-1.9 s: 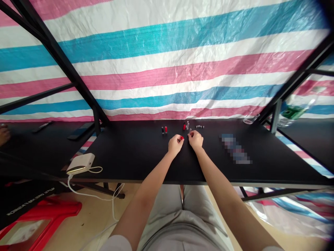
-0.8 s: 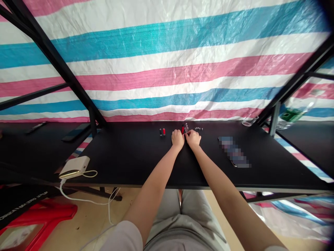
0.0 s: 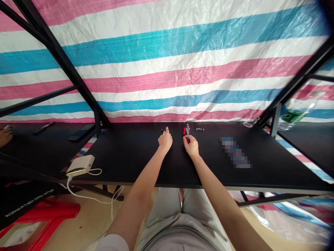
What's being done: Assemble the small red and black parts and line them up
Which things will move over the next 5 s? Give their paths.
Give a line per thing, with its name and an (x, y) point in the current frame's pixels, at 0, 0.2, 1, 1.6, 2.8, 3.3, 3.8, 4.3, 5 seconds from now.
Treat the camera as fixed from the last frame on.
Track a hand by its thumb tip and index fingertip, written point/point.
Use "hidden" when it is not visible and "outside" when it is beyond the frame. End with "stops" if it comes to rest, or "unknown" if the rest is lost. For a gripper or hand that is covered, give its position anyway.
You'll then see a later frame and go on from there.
small red sleeve: (169, 132) (169, 132) (178, 139) (174, 139) (182, 134) stops
small black sleeve: (162, 131) (162, 131) (162, 131) (162, 131) (162, 131) (162, 131) (162, 131) (162, 131) (174, 138)
small grey metal insert: hidden hidden hidden (179, 139) (189, 135) stops
left hand: (170, 134)/(168, 128) (169, 133)/(171, 132) (176, 138)/(176, 138) (176, 138)/(176, 139) (184, 135)/(183, 136) (185, 136)/(183, 136) (171, 138)/(172, 138) (168, 135)/(159, 130) (175, 136)/(174, 136)

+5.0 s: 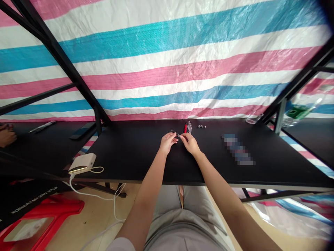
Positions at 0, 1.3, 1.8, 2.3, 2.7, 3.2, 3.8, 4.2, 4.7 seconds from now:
small black sleeve: (175, 135) (172, 135) (184, 135) (185, 135) (183, 136) (181, 133) (183, 132) (183, 132) (179, 132)
small grey metal insert: (180, 136) (181, 134) (191, 135) (191, 134) (191, 134) (188, 135) (185, 136) hidden hidden
left hand: (176, 133)/(175, 134) (173, 132)/(172, 132) (186, 135)/(186, 135) (186, 138)/(186, 130) (184, 136)/(184, 134) (182, 134)/(183, 131) (182, 135)/(183, 128) (182, 136)/(184, 127) (182, 135)/(180, 130)
right hand: (182, 137)/(180, 137) (184, 137)/(185, 138) (191, 136)/(192, 136) (191, 136)/(192, 136) (192, 136)/(192, 136) (188, 137)/(188, 138) (186, 136)/(186, 136) stops

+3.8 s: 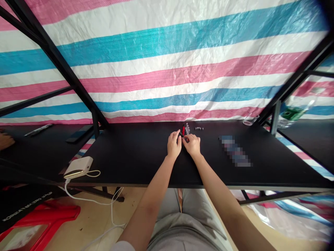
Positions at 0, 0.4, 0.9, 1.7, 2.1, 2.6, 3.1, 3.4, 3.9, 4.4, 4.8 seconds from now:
small red sleeve: (184, 133) (184, 133) (184, 133) (184, 133) (184, 133) (183, 133) (175, 136) (172, 134) (172, 134) (174, 132) (177, 135)
small black sleeve: (181, 134) (181, 134) (177, 135) (160, 133) stops
small grey metal insert: (188, 132) (188, 132) (188, 132) (188, 132) (188, 132) (188, 132) (188, 132) (188, 132) (178, 135) (180, 136) (181, 139)
left hand: (180, 137)/(181, 130) (180, 138)/(181, 129) (180, 137)/(177, 132) (162, 135)/(161, 136) (168, 132)/(163, 125) (183, 137)/(184, 132) (174, 137)/(173, 136) (170, 136)/(169, 136) (169, 136)/(168, 135) (175, 141)/(171, 129) (177, 142)/(177, 131)

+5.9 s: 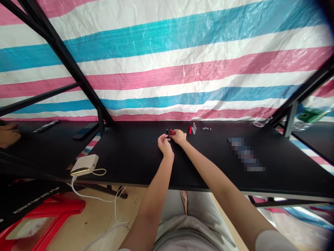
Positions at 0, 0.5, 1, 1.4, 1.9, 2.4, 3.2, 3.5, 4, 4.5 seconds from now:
small red sleeve: (190, 131) (190, 131) (190, 131) (189, 133) (187, 135) (183, 137) (178, 134) (178, 135) (183, 136) (184, 133)
small grey metal insert: (194, 130) (194, 130) (194, 130) (194, 130) (194, 130) (194, 130) (184, 136) (184, 136) (186, 138) hidden
left hand: (166, 140)/(165, 135) (166, 140)/(165, 136) (181, 140)/(182, 135) (192, 137)/(195, 129) (187, 135)/(186, 135) (181, 137)/(180, 136) (176, 136)/(174, 135) (175, 135)/(174, 135) (181, 137)/(179, 132) (178, 139)/(179, 133)
right hand: (171, 136)/(172, 135) (170, 136)/(172, 135) (194, 135)/(193, 134) (197, 137)/(195, 135) (194, 138)/(193, 135) (192, 138)/(192, 134) (188, 140)/(186, 135) (188, 139)/(186, 134) (188, 139)/(186, 134) (184, 138)/(185, 136)

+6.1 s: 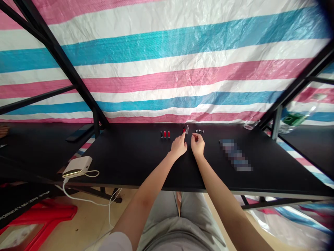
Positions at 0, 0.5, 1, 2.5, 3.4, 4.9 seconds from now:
small red sleeve: (184, 130) (181, 133) (178, 137) (172, 134) (176, 134) (172, 133)
small grey metal insert: (187, 130) (187, 130) (187, 130) (178, 136) hidden hidden
left hand: (188, 143)/(187, 133) (185, 134)/(187, 133) (176, 138)/(176, 137) (171, 138)/(169, 132) (166, 140)/(166, 135) (170, 141)/(171, 136)
right hand: (194, 136)/(193, 134) (193, 136)/(192, 134) (184, 139)/(185, 134) (183, 140)/(181, 135) (177, 138)/(177, 138) (181, 132)/(181, 131)

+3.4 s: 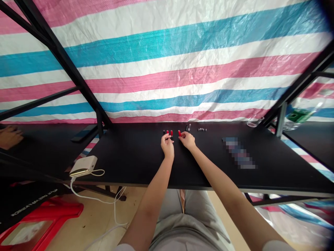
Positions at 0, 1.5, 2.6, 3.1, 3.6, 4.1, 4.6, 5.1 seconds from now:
small black sleeve: (186, 128) (183, 128) (178, 135) (180, 133) (182, 136) (184, 136) (184, 134) (181, 133)
small grey metal insert: (189, 127) hidden (184, 135) (184, 136) hidden hidden hidden hidden
left hand: (169, 139)/(169, 134) (173, 140)/(174, 135) (177, 138)/(177, 136) (180, 140)/(178, 131) (181, 142)/(181, 131) (180, 143)/(184, 132) (179, 141)/(179, 131) (172, 140)/(170, 134)
right hand: (180, 137)/(180, 136) (183, 131)/(184, 130) (186, 138)/(185, 137) (186, 138)/(185, 135) (185, 138)/(185, 137) (185, 138)/(186, 137) (186, 138)/(186, 137) (180, 137)/(181, 137)

